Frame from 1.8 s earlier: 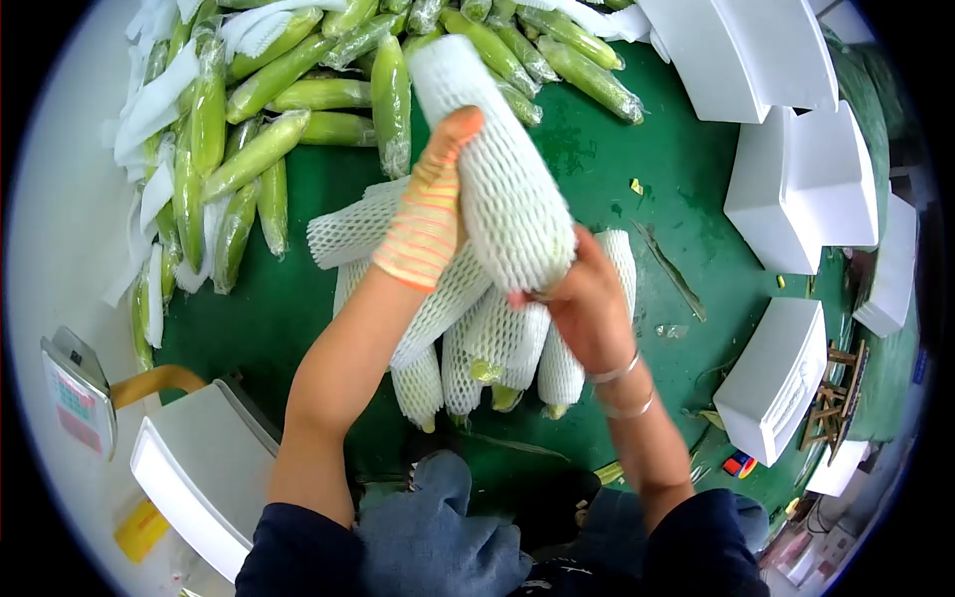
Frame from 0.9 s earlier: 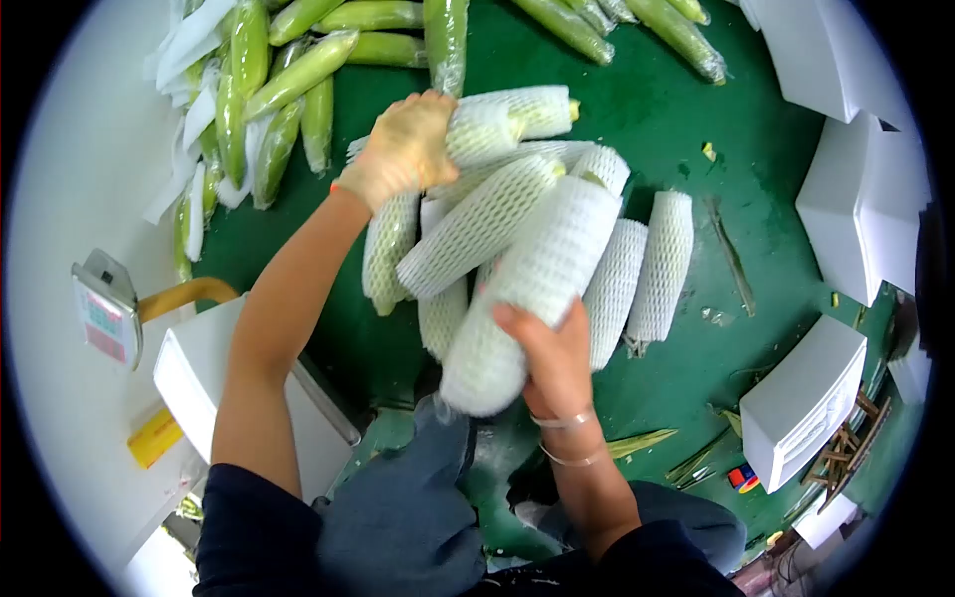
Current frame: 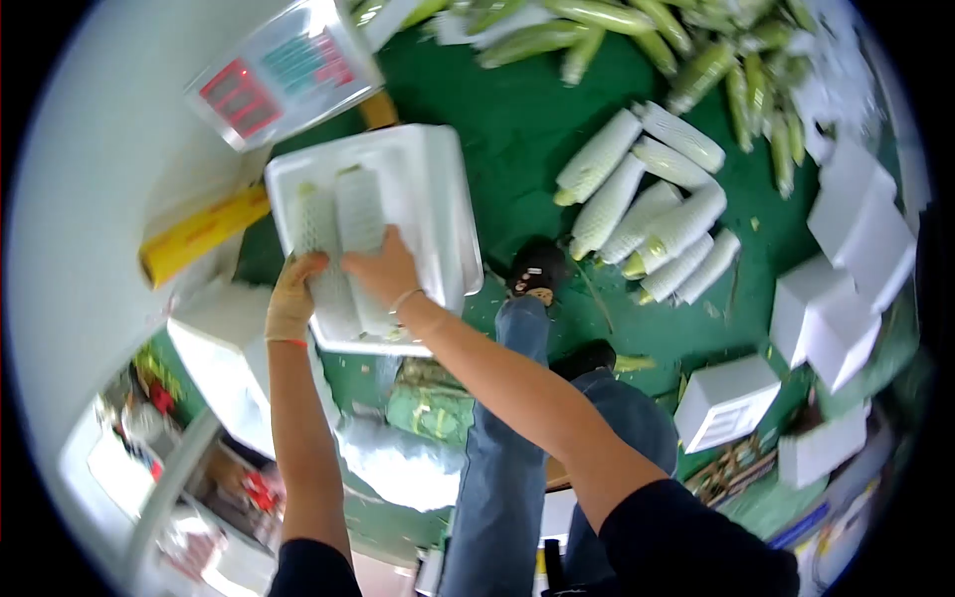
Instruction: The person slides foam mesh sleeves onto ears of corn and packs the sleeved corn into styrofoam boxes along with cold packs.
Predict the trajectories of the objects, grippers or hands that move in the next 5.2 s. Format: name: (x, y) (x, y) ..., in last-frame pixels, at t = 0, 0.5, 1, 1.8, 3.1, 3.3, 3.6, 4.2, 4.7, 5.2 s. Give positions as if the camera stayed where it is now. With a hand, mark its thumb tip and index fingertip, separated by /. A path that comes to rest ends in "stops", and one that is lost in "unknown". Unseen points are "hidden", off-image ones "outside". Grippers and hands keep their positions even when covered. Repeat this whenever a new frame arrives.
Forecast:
corn in white foam mesh sleeve: (363, 239) (407, 197) (407, 197) (407, 197) hidden hidden hidden hidden hidden hidden
corn in white foam mesh sleeve: (319, 254) (398, 186) (398, 186) (398, 186) hidden hidden hidden hidden hidden hidden
corn in white foam mesh sleeve: (682, 137) (682, 137) (681, 139) (498, 242) hidden hidden hidden hidden hidden hidden
corn in white foam mesh sleeve: (680, 228) (680, 228) (704, 228) (608, 270) hidden hidden hidden hidden hidden hidden
corn in white foam mesh sleeve: (671, 164) (671, 164) (671, 164) (570, 179) hidden hidden hidden hidden hidden hidden
corn in white foam mesh sleeve: (676, 269) (676, 269) (676, 269) (676, 269) (676, 269) (676, 269) (683, 264) (664, 408) (666, 310) (660, 352)
corn in white foam mesh sleeve: (709, 266) (709, 266) (709, 266) (709, 266) (709, 266) (709, 266) (716, 270) (727, 198) stops
left hand: (309, 264)/(313, 251) (449, 256)/(428, 218) (690, 152)/(693, 125) (527, 293)/(516, 228) (573, 310)/(568, 281) (650, 323)/(651, 299) (657, 300)/(648, 278) (661, 398)/(664, 382) (645, 287)/(635, 280) (622, 351)/(599, 316)
right hand: (350, 257)/(378, 222) (603, 276)/(635, 254) (705, 222)/(694, 219) (595, 335)/(595, 262) (693, 264)/(690, 246) (690, 258)/(687, 243) (699, 285)/(725, 270) (669, 452)/(663, 410) (620, 134)/(592, 123) (685, 388)/(670, 326)

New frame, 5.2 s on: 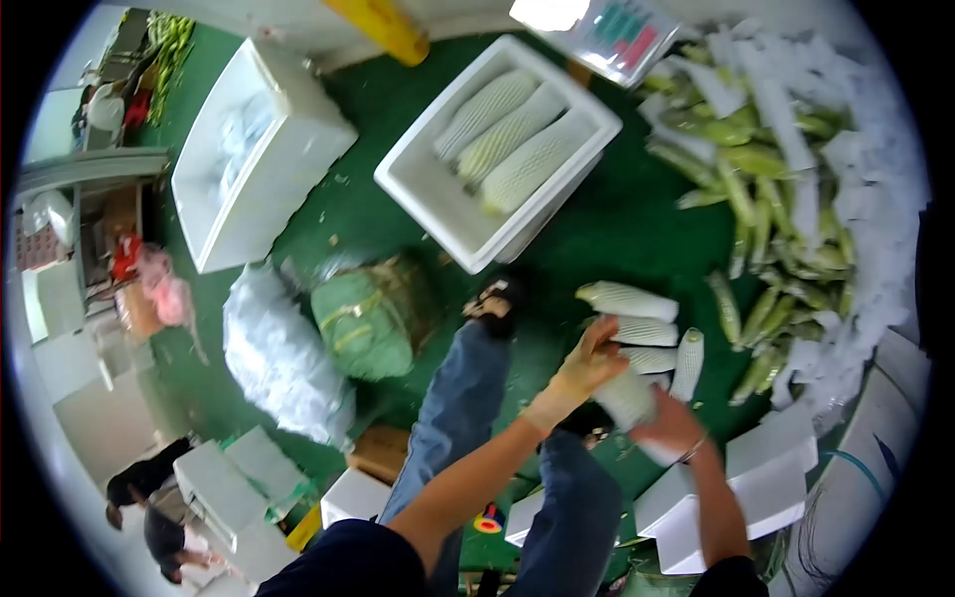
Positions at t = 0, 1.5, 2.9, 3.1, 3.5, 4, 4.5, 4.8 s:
white foam mesh sleeve: hidden hidden (813, 357) (825, 363) (772, 413) (776, 328) (741, 345) (745, 367)
plastic-wrapped ear of corn: hidden hidden (786, 326) (786, 326) (786, 326) (771, 321) (757, 317) (736, 356)
left hand: (620, 364)/(616, 332) (484, 402)/(481, 395) (667, 334)/(673, 311) (700, 341)/(702, 324) (785, 362)/(787, 360) (777, 332)/(780, 323) (745, 354)/(741, 349) (750, 376)/(759, 367)
right hand: (633, 432)/(643, 385) (652, 397)/(663, 353) (790, 356)/(790, 339) (830, 367)/(841, 361) (799, 400)/(804, 398) (775, 354)/(772, 348) (749, 365)/(748, 359) (773, 366)/(765, 365)

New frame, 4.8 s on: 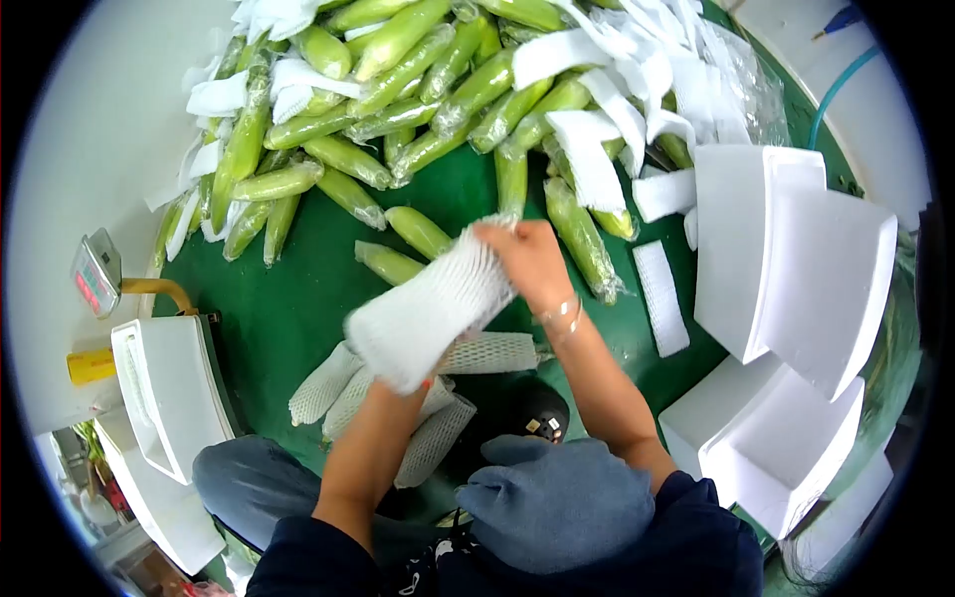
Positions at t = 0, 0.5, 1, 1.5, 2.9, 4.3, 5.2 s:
white foam mesh sleeve: (433, 306) (514, 272) (365, 282) (168, 436) hidden hidden hidden
plastic-wrapped ear of corn: (455, 291) (507, 271) (377, 281) (179, 425) hidden hidden hidden
left hand: (495, 286)/(494, 257) (469, 239)/(457, 238) (366, 306)/(383, 271) (119, 443)/(119, 442) (169, 482)/(171, 477) (151, 555)/(155, 558) (103, 502)/(103, 485)
right hand: (487, 230)/(489, 245) (532, 251)/(508, 247) (421, 318)/(396, 269) (174, 470)/(161, 428) (171, 460)/(173, 455) (195, 420)/(207, 410) (119, 502)/(125, 489)

